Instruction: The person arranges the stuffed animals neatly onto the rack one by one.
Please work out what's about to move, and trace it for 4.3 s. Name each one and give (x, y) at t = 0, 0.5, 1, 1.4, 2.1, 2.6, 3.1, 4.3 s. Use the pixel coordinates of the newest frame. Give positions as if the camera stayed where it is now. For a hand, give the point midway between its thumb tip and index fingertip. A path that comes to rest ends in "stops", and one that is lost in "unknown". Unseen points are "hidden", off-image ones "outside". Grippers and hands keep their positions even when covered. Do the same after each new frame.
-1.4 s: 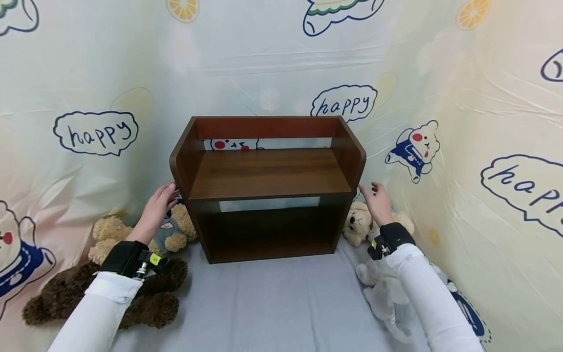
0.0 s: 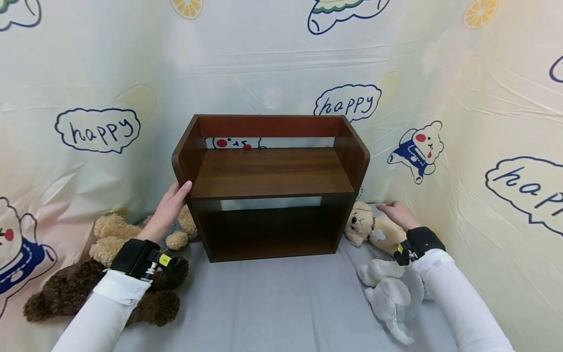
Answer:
right hand: (374, 207) (381, 217) (393, 226) (407, 232) (430, 243) (438, 256) (430, 274) (413, 268)

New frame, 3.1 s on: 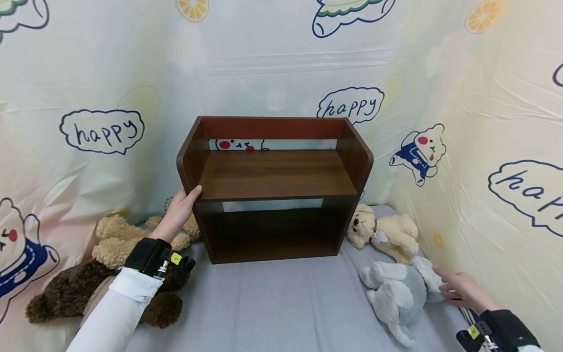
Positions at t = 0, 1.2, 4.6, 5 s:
gray and white plush husky: (403, 289) (403, 289) (408, 288) (411, 277)
right hand: (432, 277) (416, 270) (413, 277) (416, 268)

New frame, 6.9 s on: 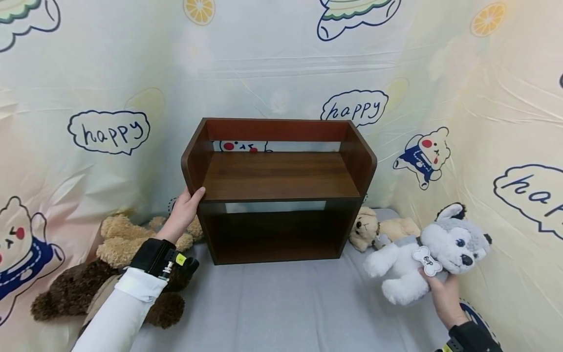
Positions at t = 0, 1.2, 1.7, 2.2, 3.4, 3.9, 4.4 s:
gray and white plush husky: (425, 256) hidden hidden (423, 227) (402, 184) (390, 166) (369, 148)

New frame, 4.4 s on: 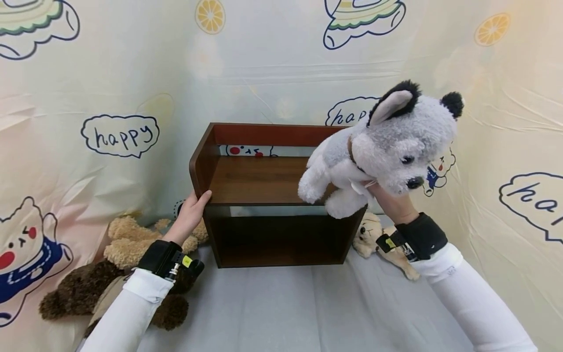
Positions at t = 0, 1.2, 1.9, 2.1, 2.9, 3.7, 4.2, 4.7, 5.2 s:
gray and white plush husky: (374, 153) (325, 123) (301, 121) (294, 124) (282, 144) (278, 151) (278, 151) (259, 147) (247, 145)
right hand: (357, 168) (315, 137) (295, 135) (292, 136) (281, 148) (280, 154) (278, 166) (260, 165) (255, 166)

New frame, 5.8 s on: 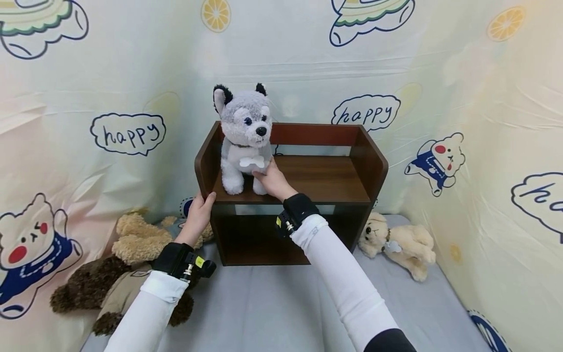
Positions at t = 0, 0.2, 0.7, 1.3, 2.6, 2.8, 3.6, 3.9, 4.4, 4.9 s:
right hand: (253, 160) (254, 163) (261, 173) (257, 191) (272, 239) (277, 243) (302, 256) (310, 257) (320, 262) (328, 262)

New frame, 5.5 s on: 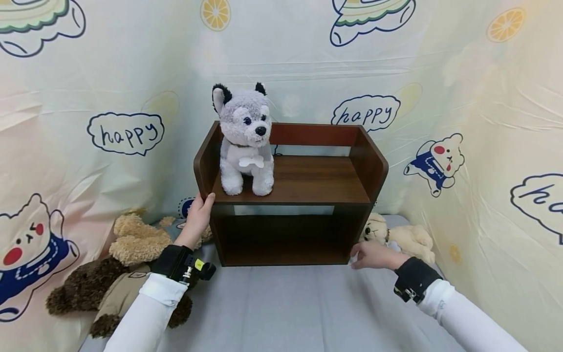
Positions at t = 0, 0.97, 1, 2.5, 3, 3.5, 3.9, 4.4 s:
right hand: (343, 264) (358, 241) (358, 240) (373, 223) (375, 227) (377, 229) (380, 234) (383, 238)

